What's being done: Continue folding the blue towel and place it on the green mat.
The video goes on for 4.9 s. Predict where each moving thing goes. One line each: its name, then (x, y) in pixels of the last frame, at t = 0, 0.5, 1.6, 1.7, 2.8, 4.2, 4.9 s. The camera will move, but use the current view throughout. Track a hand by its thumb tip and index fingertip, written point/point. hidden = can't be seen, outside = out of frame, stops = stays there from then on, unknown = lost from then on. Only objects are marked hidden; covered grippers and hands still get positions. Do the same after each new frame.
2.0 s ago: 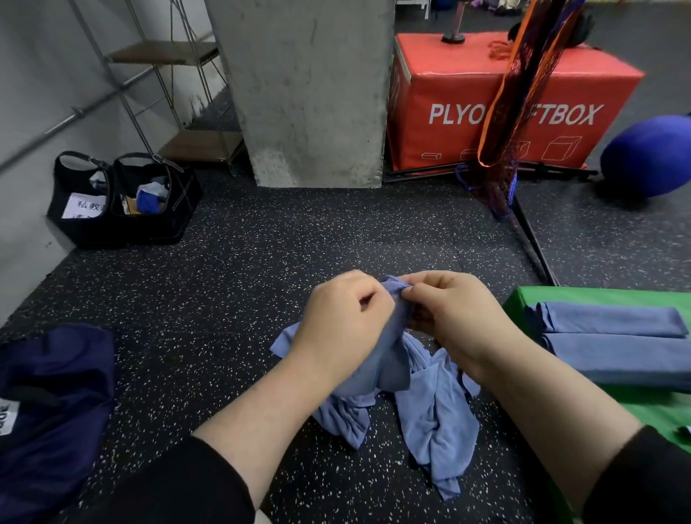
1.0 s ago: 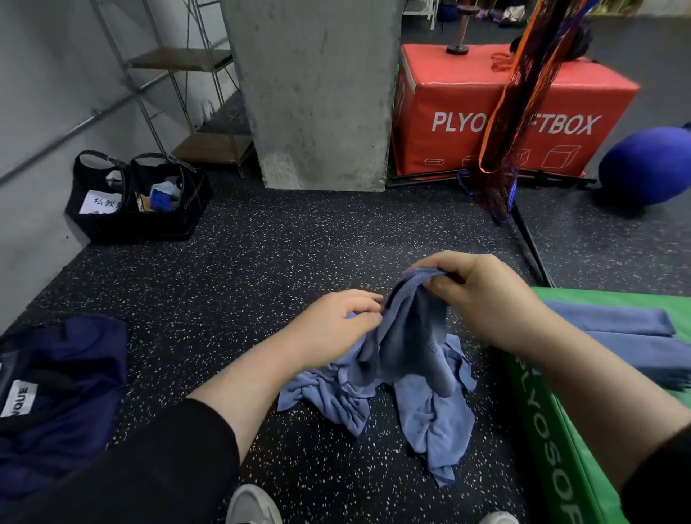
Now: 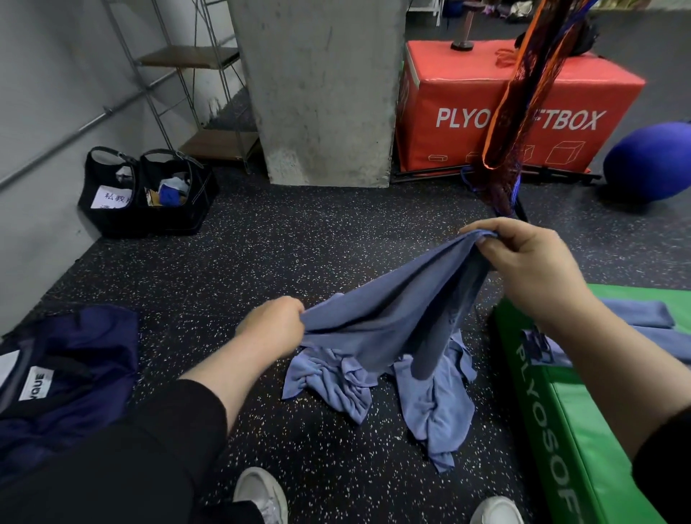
blue towel: (405, 308) (374, 325) (371, 306) (369, 300) (398, 321) (372, 326) (378, 316)
left hand: (287, 322)/(296, 329) (262, 288)/(285, 281) (286, 227)/(296, 232) (303, 222)/(311, 228) (371, 344)/(368, 338) (313, 252)/(310, 282) (381, 265)/(382, 269)
right hand: (479, 237)/(461, 235) (488, 278)/(479, 284) (501, 279)/(497, 282) (505, 292)/(499, 290) (404, 241)/(403, 257) (439, 279)/(430, 284) (388, 274)/(379, 279)

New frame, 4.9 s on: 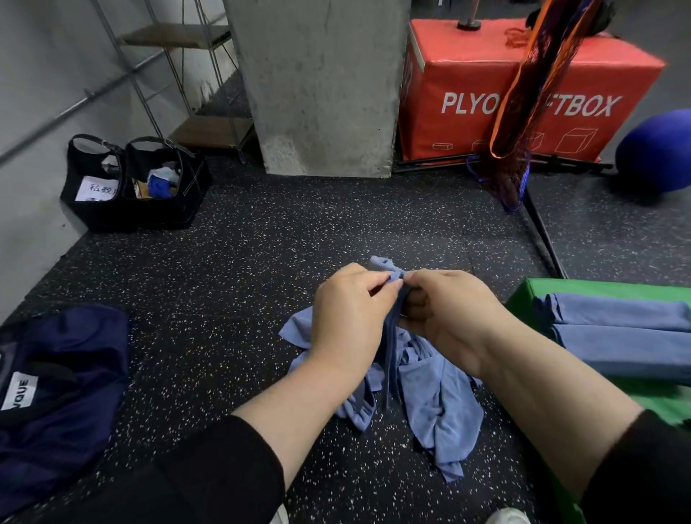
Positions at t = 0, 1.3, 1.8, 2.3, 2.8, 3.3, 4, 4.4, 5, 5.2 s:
blue towel: (391, 335) (381, 333) (392, 322) (376, 330) (393, 325) (403, 320) (412, 325) (434, 323) (486, 339) (503, 351)
left hand: (395, 276)/(395, 279) (378, 284)/(362, 277) (372, 279)/(354, 293) (361, 273)/(360, 262) (397, 300)/(393, 270) (405, 348)/(403, 316) (338, 391)/(330, 385) (352, 378)/(357, 346) (425, 343)/(432, 321) (458, 352)/(461, 329)
right hand: (402, 285)/(393, 293) (440, 274)/(424, 279) (426, 277)/(416, 282) (399, 292)/(391, 300) (414, 269)/(397, 265) (429, 236)/(424, 241) (521, 265)/(508, 266) (545, 283)/(540, 286) (635, 346)/(645, 336) (651, 354)/(662, 344)

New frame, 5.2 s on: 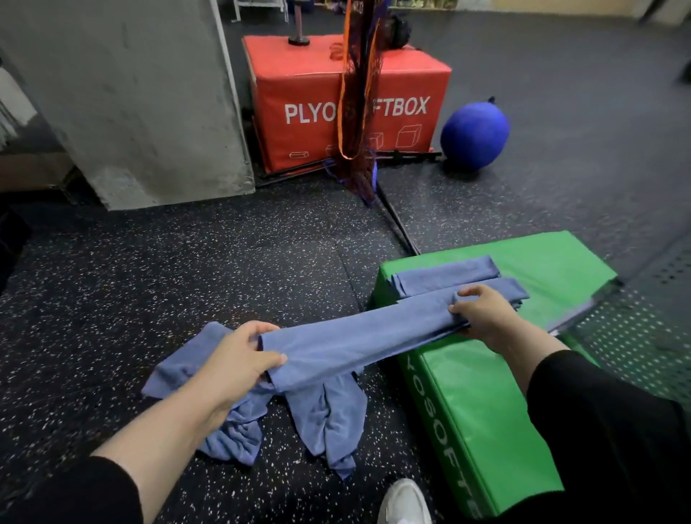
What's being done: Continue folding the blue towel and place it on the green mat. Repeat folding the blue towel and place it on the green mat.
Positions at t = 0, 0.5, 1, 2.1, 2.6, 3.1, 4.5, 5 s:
blue towel: (367, 336) (451, 311) (450, 310) (459, 303) stops
blue towel: (329, 416) (329, 416) (329, 416) (329, 416) (315, 400) (246, 322) (148, 365) (177, 367)
left hand: (281, 360)/(282, 336) (400, 312)/(393, 300) (436, 312)/(428, 294) (226, 384)/(225, 381) (241, 376)/(238, 377) (212, 298)/(205, 277) (146, 317)/(108, 352) (103, 336)/(122, 337)
right hand: (448, 308)/(455, 297) (525, 279)/(525, 271) (486, 281)/(490, 277) (306, 378)/(300, 368) (291, 363)/(297, 362) (254, 273)/(253, 278) (157, 326)/(155, 291) (202, 298)/(210, 307)

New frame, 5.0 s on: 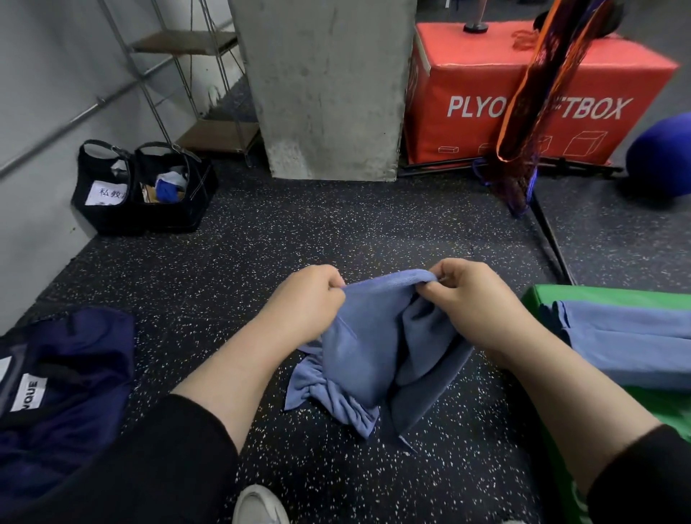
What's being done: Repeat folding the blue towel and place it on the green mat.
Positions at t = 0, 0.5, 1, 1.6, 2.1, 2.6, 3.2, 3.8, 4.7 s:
blue towel: (391, 340) (399, 358) (397, 346) (394, 358) (377, 321) (383, 350) (377, 356) (383, 352) (377, 335)
left hand: (330, 293)/(343, 298) (381, 280)/(390, 278) (340, 298)/(356, 298) (402, 294)/(417, 272) (325, 264)/(316, 282) (372, 286)/(364, 300) (379, 299)/(372, 307) (388, 303)/(399, 291) (367, 287)/(365, 262)
right hand: (420, 284)/(424, 294) (396, 301)/(380, 261) (416, 281)/(416, 289) (415, 297)/(404, 277) (403, 296)/(419, 305) (395, 307)/(410, 304) (390, 320)/(411, 313) (398, 315)/(404, 308) (410, 290)/(422, 311)

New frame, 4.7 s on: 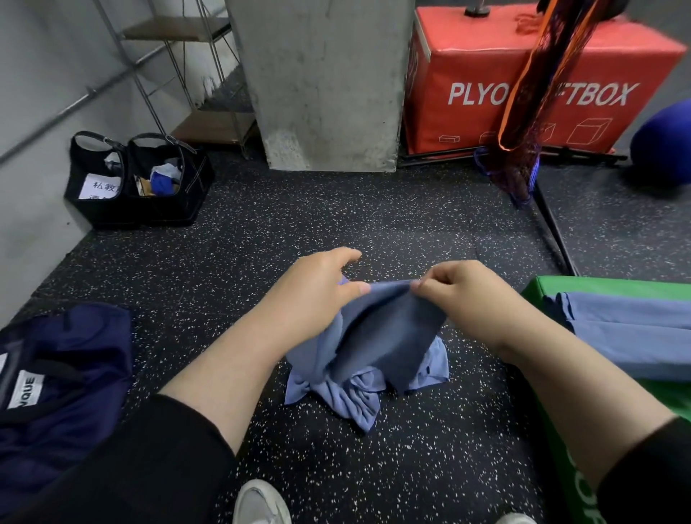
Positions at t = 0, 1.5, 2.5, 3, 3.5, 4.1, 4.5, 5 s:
blue towel: (378, 330) (386, 331) (422, 343) (377, 361) (398, 348) (379, 358) (385, 370) (396, 361)
left hand: (367, 280)/(365, 254) (389, 268)/(399, 261) (409, 295)/(415, 287) (410, 288)/(400, 298) (342, 301)/(346, 308) (232, 332)/(253, 333) (249, 338)/(269, 309) (262, 305)/(263, 326)
right hand: (412, 283)/(425, 304) (406, 277)/(399, 278) (433, 279)/(413, 288) (413, 283)/(414, 288) (445, 273)/(437, 277) (501, 301)/(515, 309) (523, 304)/(542, 306) (547, 304)/(559, 325)

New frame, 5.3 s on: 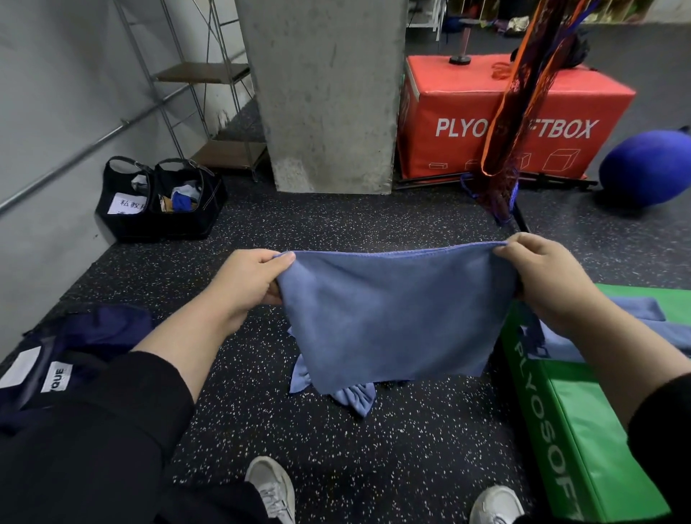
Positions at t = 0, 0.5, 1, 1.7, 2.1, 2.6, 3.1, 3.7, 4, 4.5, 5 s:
blue towel: (394, 313) (385, 326) (380, 331) (385, 312) (376, 330) (387, 302) (394, 329) (377, 318) (379, 316) (383, 318) (378, 311)
left hand: (293, 255)/(294, 276) (354, 249)/(348, 279) (306, 275)/(312, 282) (370, 267)/(354, 296) (378, 279)/(379, 299) (360, 278)/(372, 277) (370, 321)/(354, 320) (346, 274)/(337, 280) (339, 276)/(344, 273) (355, 286)/(353, 294) (363, 275)/(376, 284)
right hand: (495, 248)/(497, 259) (423, 262)/(425, 276) (454, 265)/(452, 271) (397, 268)/(391, 278) (390, 285)/(383, 300) (407, 277)/(391, 276) (428, 281)/(413, 287) (426, 274)/(417, 282) (429, 269)/(418, 272) (411, 276)/(407, 278) (387, 297)/(383, 299)

